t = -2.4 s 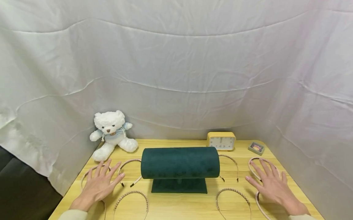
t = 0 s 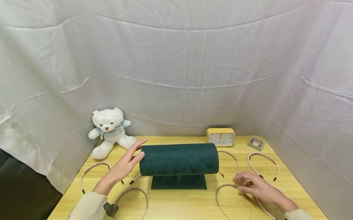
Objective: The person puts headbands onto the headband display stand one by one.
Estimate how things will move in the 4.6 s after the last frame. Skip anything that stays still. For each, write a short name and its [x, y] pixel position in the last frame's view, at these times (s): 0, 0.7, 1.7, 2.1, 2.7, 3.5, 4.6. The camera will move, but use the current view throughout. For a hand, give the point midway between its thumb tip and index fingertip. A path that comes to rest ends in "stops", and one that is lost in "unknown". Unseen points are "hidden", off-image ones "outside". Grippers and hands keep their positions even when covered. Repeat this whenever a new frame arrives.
thin pink and black toothed headband: [231, 185] [230, 185] [230, 183] [230, 183] [231, 182] [232, 182] [236, 175]

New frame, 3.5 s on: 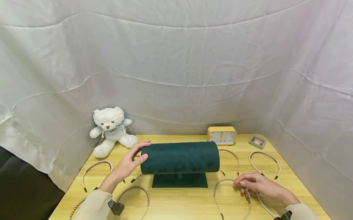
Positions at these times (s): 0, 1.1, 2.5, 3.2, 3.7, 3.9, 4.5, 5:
thin pink and black toothed headband: [233, 181] [237, 173] [227, 151] [219, 151] [216, 154] [215, 154] [211, 154] [205, 155]
right hand: [239, 183] [241, 176] [228, 144] [218, 145] [217, 148] [217, 147] [212, 148] [205, 148]

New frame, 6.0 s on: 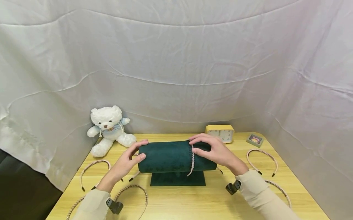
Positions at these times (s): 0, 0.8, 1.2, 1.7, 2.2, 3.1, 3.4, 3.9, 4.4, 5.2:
thin pink and black toothed headband: [193, 154] [187, 154] [185, 154] [181, 154] stops
right hand: [192, 148] [186, 147] [186, 147] [182, 147] [181, 147] [180, 147] [180, 148] [184, 145] [214, 141] [257, 152]

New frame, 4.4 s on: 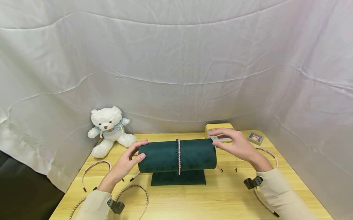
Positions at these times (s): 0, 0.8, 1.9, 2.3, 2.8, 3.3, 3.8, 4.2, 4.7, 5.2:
wider pale pink toothed headband: [258, 196] [258, 196] [258, 196] [258, 196] [268, 183] stops
right hand: [212, 139] [256, 150] [278, 174] [278, 179] [276, 182] [277, 181] [278, 182] [277, 182] [276, 183] [276, 179]

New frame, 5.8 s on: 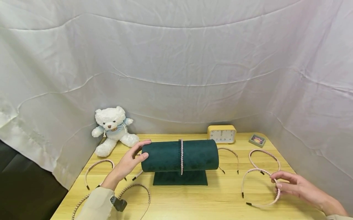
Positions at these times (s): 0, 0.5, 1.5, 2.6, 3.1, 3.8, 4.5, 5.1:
wider pale pink toothed headband: [271, 177] [270, 175] [258, 154] [228, 150] [221, 151] [217, 151] [216, 151] [209, 152]
right hand: [275, 181] [273, 177] [257, 154] [228, 146] [221, 146] [218, 147] [215, 145] [208, 146]

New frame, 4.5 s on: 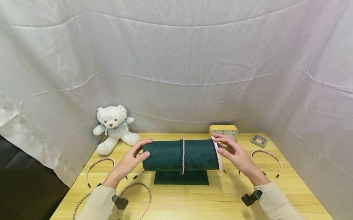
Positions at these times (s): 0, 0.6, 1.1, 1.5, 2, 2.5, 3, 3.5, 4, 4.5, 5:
wider pale pink toothed headband: [217, 151] [211, 152] [206, 152] [206, 152] [201, 153] [197, 153] [197, 153] [194, 153] [190, 153] stops
right hand: [217, 145] [210, 145] [206, 146] [207, 145] [202, 147] [198, 147] [198, 146] [195, 147] [191, 147] [190, 147] [198, 140]

